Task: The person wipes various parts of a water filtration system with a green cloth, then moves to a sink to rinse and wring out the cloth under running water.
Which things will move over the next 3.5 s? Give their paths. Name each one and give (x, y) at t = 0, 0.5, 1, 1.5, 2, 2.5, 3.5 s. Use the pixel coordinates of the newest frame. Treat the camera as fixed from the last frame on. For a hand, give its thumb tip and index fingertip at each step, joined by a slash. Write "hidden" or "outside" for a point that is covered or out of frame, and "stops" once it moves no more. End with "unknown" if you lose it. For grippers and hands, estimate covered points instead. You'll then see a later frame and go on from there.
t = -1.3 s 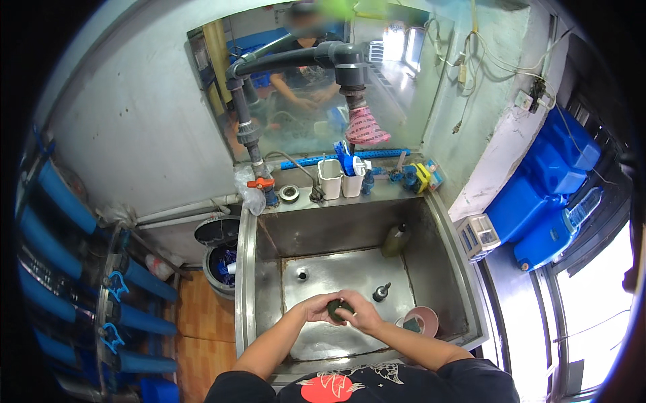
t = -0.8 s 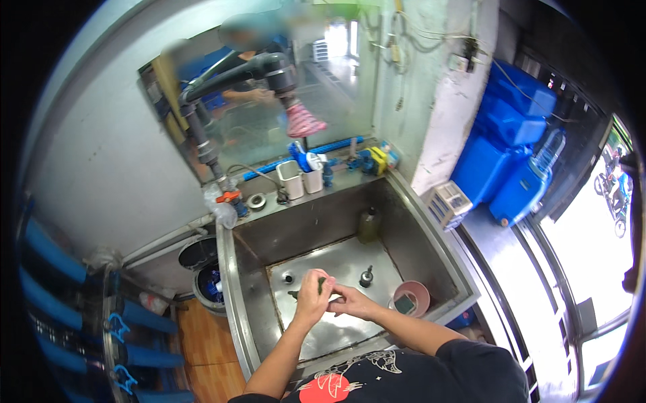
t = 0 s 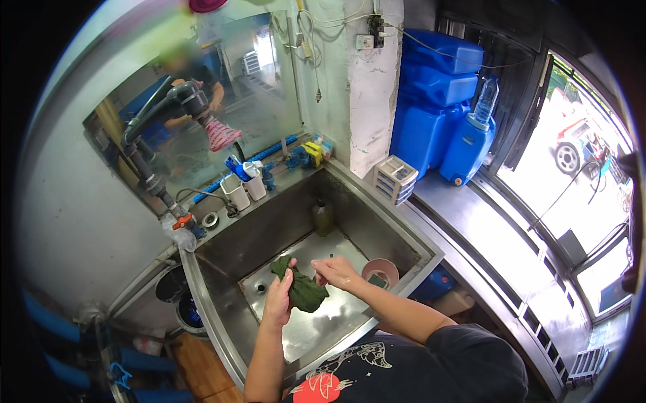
dark green cloth: (302, 288) (316, 284) (318, 279) (308, 269) (311, 280) (315, 275) (315, 281)
left hand: (287, 269)/(293, 260) (306, 279)/(303, 285) (268, 271)/(272, 271) (266, 262)/(268, 253) (281, 288)/(273, 264) (280, 277)/(273, 258) (311, 291)/(293, 293)
right hand: (311, 264)/(314, 274) (316, 271)/(320, 274) (345, 249)/(346, 221) (344, 257)/(331, 246) (349, 268)/(335, 254) (351, 264)/(341, 245) (337, 248)/(334, 260)

